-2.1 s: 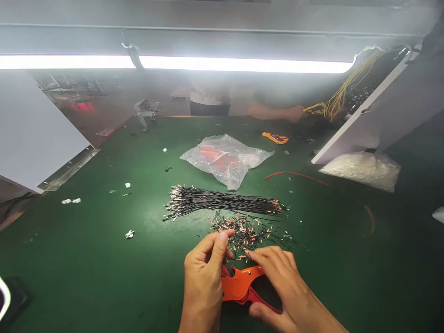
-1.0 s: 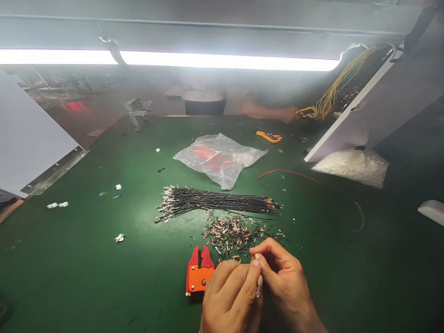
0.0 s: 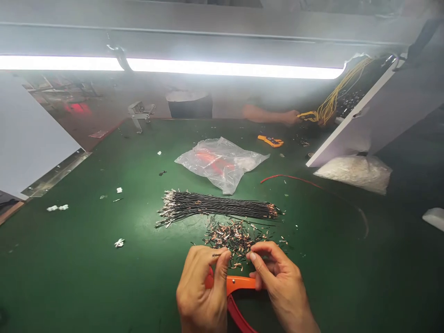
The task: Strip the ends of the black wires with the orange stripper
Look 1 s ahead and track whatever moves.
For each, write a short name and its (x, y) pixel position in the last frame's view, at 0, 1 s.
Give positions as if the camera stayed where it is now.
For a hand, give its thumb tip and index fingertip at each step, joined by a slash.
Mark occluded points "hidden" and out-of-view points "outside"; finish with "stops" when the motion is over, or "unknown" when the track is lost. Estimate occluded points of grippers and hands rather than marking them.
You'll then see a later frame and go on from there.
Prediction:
short black wire: (221, 255) (176, 231)
left hand: (225, 257)/(229, 263) (182, 229)/(175, 227)
right hand: (249, 252)/(249, 255) (236, 303)/(238, 269)

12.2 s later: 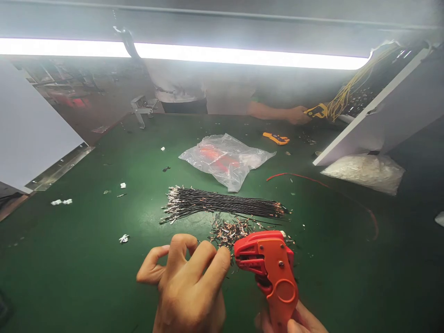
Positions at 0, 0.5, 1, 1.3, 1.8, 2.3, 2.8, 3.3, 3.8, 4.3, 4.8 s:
orange and red wire stripper: hidden hidden (269, 304) (248, 290) (256, 290) (256, 290) (256, 290) (249, 296) (263, 261) (294, 269) (273, 267)
short black wire: (230, 254) (226, 246) (207, 237) (223, 243) (252, 262) (244, 257) (236, 251) (228, 244) (238, 257) (255, 265) (253, 264)
left hand: (199, 255)/(225, 253) (195, 254)/(222, 252) (198, 241)/(206, 242) (214, 245)/(224, 247) (235, 263)/(247, 275) (250, 274)/(256, 289) (234, 271)/(249, 284) (223, 250)/(226, 242) (228, 266)/(237, 258) (244, 276)/(255, 272) (244, 278)/(256, 276)

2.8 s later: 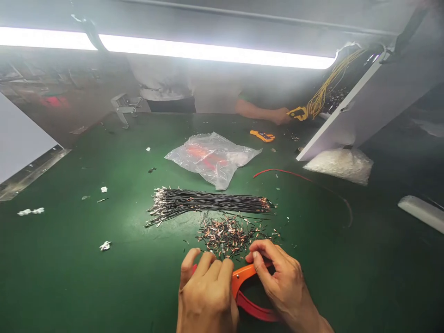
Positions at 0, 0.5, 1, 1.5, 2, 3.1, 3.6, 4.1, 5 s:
orange and red wire stripper: (238, 283) (232, 292) (247, 256) (270, 261) (252, 260) (259, 265) (266, 253) (288, 252) (283, 260)
short black wire: (221, 248) (213, 242) (220, 254) (238, 261) (236, 259) hidden hidden (244, 259) (239, 265)
left hand: (220, 268)/(235, 280) (207, 249)/(210, 240) (210, 264)/(218, 255) (227, 272)/(238, 267) (229, 274)/(239, 271) unknown
right hand: (258, 250)/(252, 254) (234, 328)/(235, 274) (263, 278)/(253, 247) (287, 322)/(241, 281) (266, 308)/(240, 304) (263, 299)/(237, 296) (277, 294)/(240, 301) (289, 294)/(249, 250) (288, 300)/(248, 267)

